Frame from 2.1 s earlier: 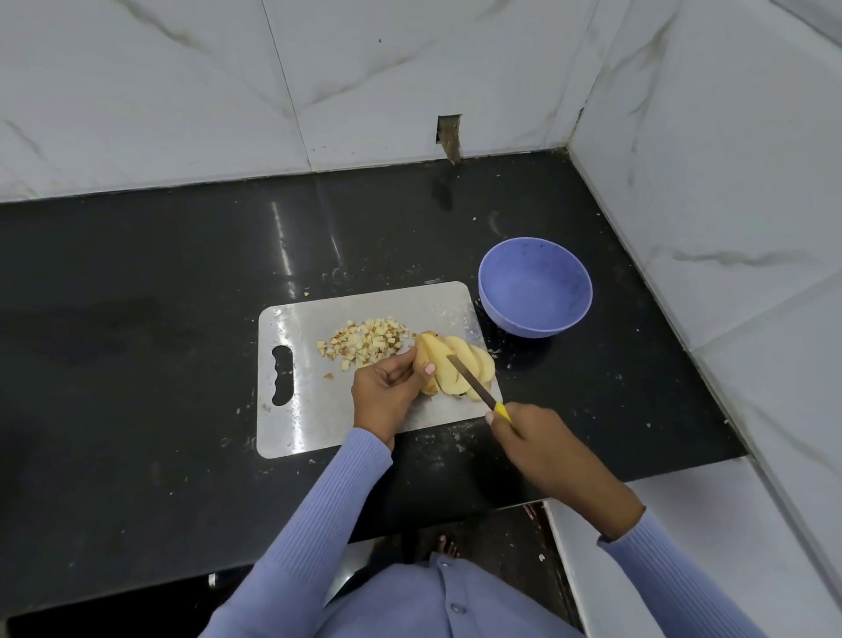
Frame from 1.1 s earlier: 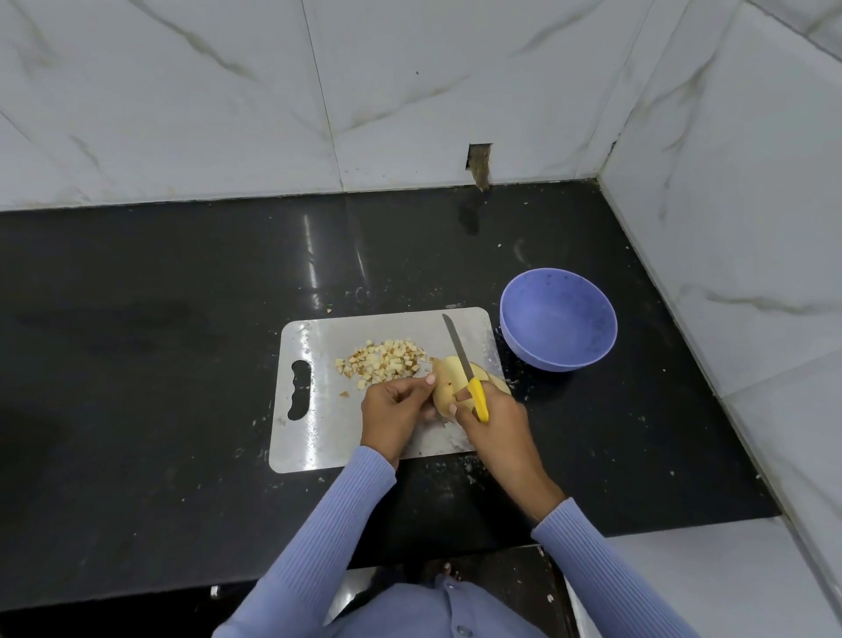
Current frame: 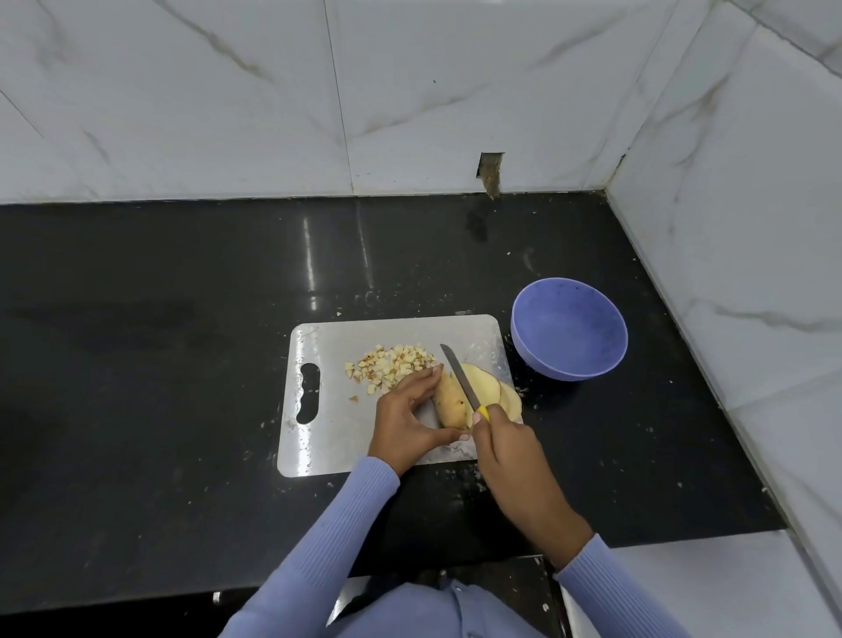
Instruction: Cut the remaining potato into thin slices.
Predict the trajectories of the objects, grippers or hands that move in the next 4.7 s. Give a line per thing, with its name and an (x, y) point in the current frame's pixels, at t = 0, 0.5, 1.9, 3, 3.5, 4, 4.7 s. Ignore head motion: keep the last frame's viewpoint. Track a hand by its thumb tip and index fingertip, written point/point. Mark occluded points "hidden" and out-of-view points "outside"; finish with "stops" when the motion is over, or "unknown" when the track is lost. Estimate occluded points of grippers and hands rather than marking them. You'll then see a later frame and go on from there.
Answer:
yellow-handled knife: (471, 395) (467, 407) (462, 418) (456, 431) (453, 431) (463, 439) (460, 438)
left hand: (467, 440)/(440, 373) (467, 439)/(436, 378) (453, 414)/(436, 391) (452, 411)/(434, 390) (451, 409)/(432, 388) (458, 417)/(440, 397) (451, 397)/(434, 378)
right hand: (474, 410)/(475, 430) (466, 420)/(471, 426) (457, 433)/(466, 448) (454, 446)/(452, 464) (454, 445)/(453, 458) (467, 458)/(464, 459) (460, 451)/(462, 454)

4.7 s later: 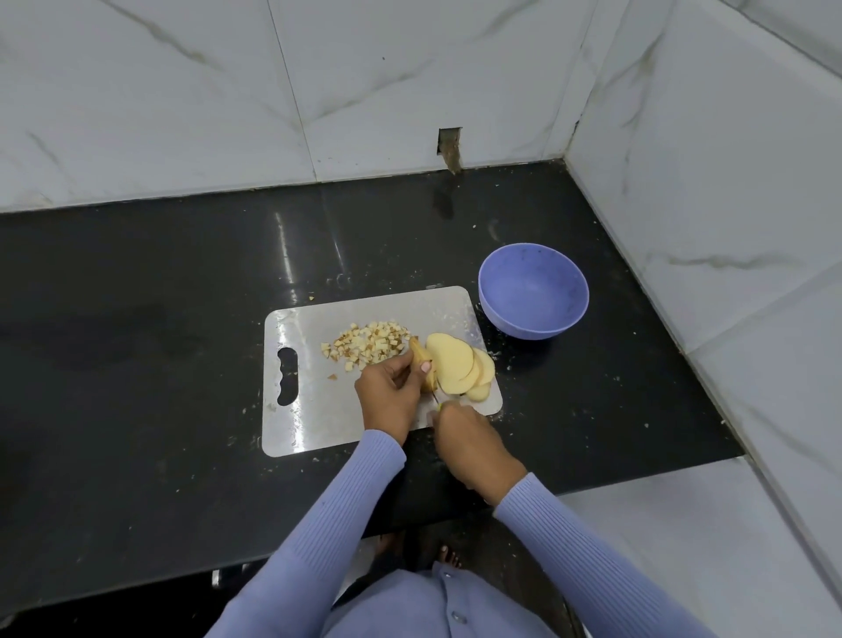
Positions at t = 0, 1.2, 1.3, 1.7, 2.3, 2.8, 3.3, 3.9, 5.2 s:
yellow-handled knife: (437, 404) (449, 350) (435, 342) (435, 342) (444, 348) (436, 365) (435, 363) (440, 369) (430, 371)
left hand: (424, 365)/(408, 349) (424, 367)/(411, 353) (424, 366)/(409, 353) (416, 381)/(406, 334) (442, 387)/(412, 334) (442, 388)/(407, 337) (439, 389)/(412, 347) (443, 390)/(417, 345) (424, 370)/(412, 354)
right hand: (438, 415)/(441, 419) (438, 386)/(450, 383) (423, 378)/(436, 375) (425, 377)/(433, 384) (442, 366)/(447, 379) (438, 379)/(442, 382) (436, 375)/(443, 382) (440, 382)/(447, 398) (429, 382)/(435, 402)

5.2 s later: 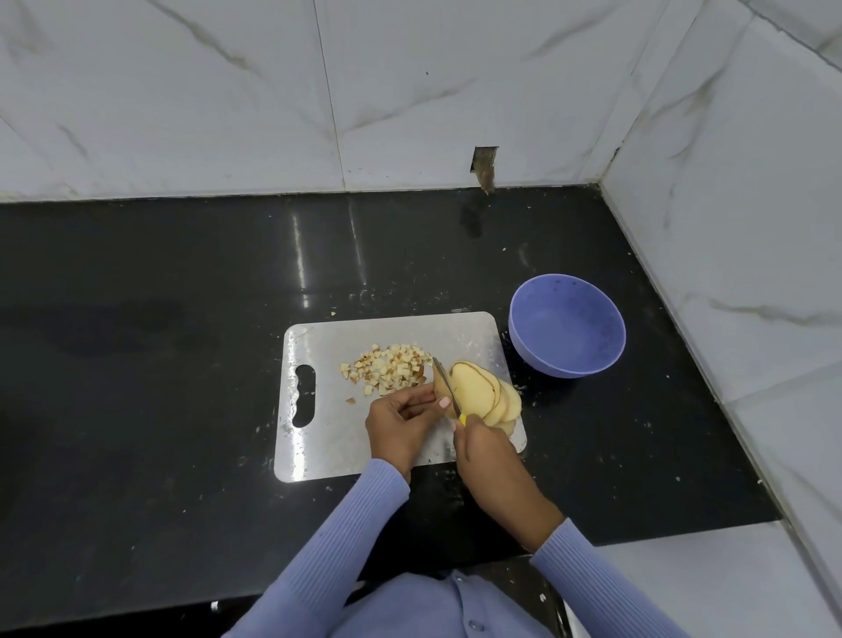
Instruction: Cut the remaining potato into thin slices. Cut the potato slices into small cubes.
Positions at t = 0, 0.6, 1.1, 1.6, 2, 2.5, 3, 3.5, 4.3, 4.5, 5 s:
yellow-handled knife: (455, 404) (447, 411) (453, 419) (456, 422) (469, 452) (485, 463) (482, 434) (451, 435) (387, 416) (375, 424) (378, 425)
unpeeled potato piece: (443, 391) (438, 390) (447, 395) (449, 392) (449, 391) (438, 398) (435, 391) (374, 408) (344, 418) (354, 427) (352, 426)
left hand: (450, 402)/(438, 384) (439, 401)/(429, 385) (452, 402)/(441, 384) (454, 402)/(441, 381) (452, 397)/(438, 381) (443, 402)/(429, 382) (433, 401)/(430, 394) (353, 430)/(359, 419) (378, 467)/(368, 459) (350, 451)/(353, 431) (350, 447)/(350, 428)
right hand: (454, 417)/(458, 437) (445, 422)/(448, 440) (447, 427)/(449, 438) (451, 444)/(451, 442) (468, 464)/(475, 481) (487, 479)/(497, 507) (484, 448)/(493, 483) (454, 447)/(469, 484) (388, 429)/(404, 457) (378, 437)/(397, 463) (378, 441)/(391, 452)

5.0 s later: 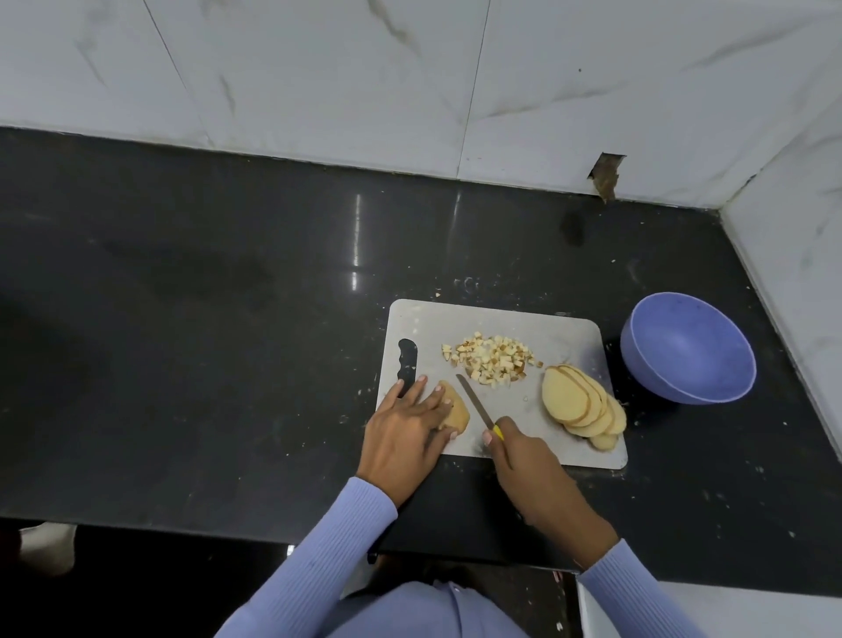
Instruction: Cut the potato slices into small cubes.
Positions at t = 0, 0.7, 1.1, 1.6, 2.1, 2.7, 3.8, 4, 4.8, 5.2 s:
yellow-handled knife: (483, 412) (476, 418) (496, 454) (496, 432) (482, 415) (467, 414) (469, 414) (470, 420) (504, 470) (489, 432)
right hand: (483, 427)/(491, 441) (481, 438)/(491, 444) (503, 476)/(513, 485) (502, 450)/(508, 471) (487, 428)/(493, 443) (474, 433)/(488, 441) (474, 431)/(485, 442) (476, 437)/(486, 445) (508, 489)/(522, 506) (495, 453)/(509, 473)

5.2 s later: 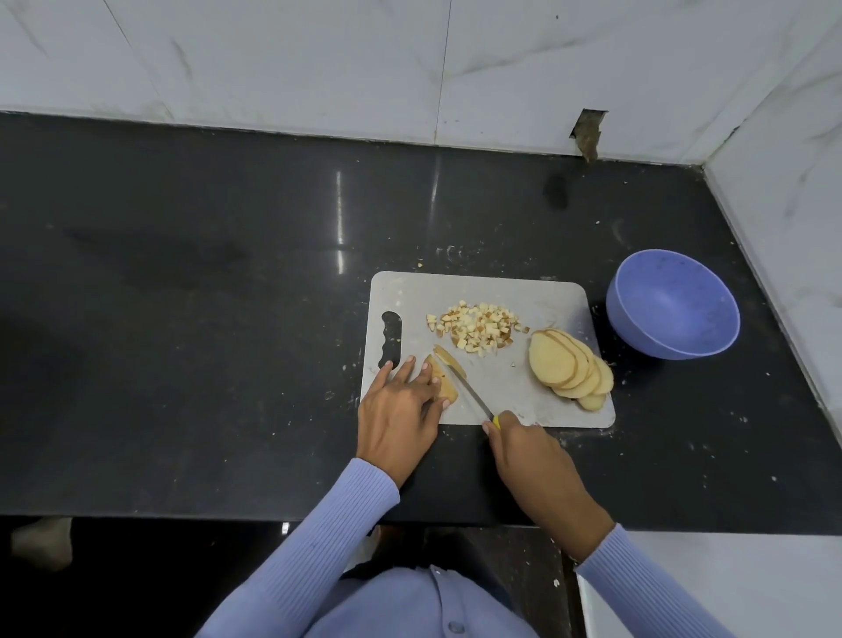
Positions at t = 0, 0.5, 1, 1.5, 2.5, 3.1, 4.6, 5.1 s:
yellow-handled knife: (478, 399) (452, 387) (477, 427) (487, 424) (474, 428) (486, 426) (479, 429) (450, 401)
right hand: (484, 418)/(499, 437) (457, 401)/(469, 416) (480, 445)/(496, 459) (492, 445)/(507, 463) (480, 445)/(494, 453) (492, 447)/(511, 465) (487, 449)/(503, 469) (456, 416)/(471, 435)

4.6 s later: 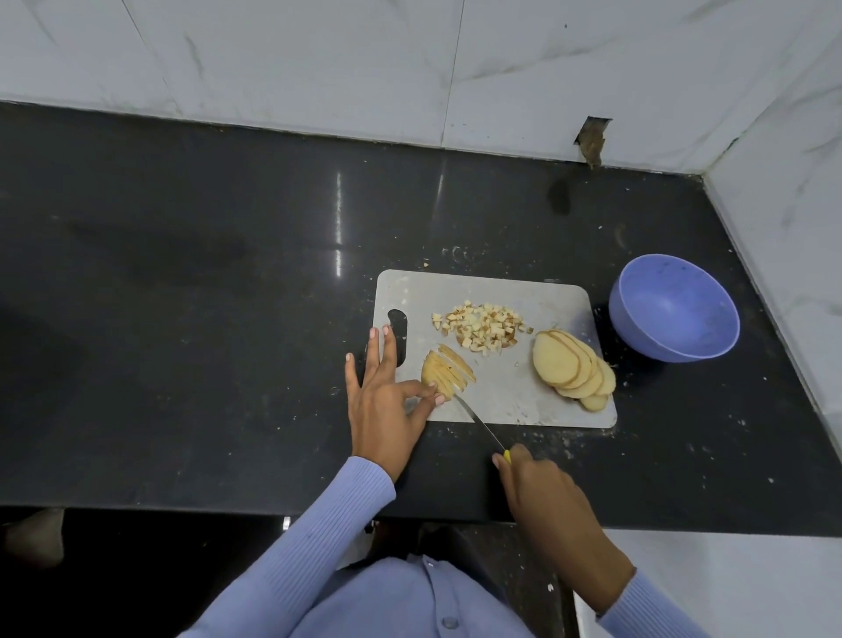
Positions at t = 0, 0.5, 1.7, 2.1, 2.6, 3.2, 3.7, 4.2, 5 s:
yellow-handled knife: (485, 429) (458, 399) (487, 424) (454, 398) (458, 412) (474, 413) (451, 402) (468, 426) (511, 402)
left hand: (439, 393)/(434, 393) (441, 395)/(436, 394) (438, 392)/(435, 397) (434, 394)/(431, 394) (436, 392)/(430, 398) (435, 394)/(432, 397) (433, 391)/(429, 392) (431, 387)/(425, 392) (428, 387)/(461, 363)
right hand: (494, 448)/(509, 469) (463, 414)/(478, 434) (494, 446)/(509, 468) (458, 417)/(472, 437) (459, 425)/(475, 440) (482, 433)/(498, 459) (457, 419)/(474, 438) (471, 442)/(490, 458) (515, 425)/(523, 456)

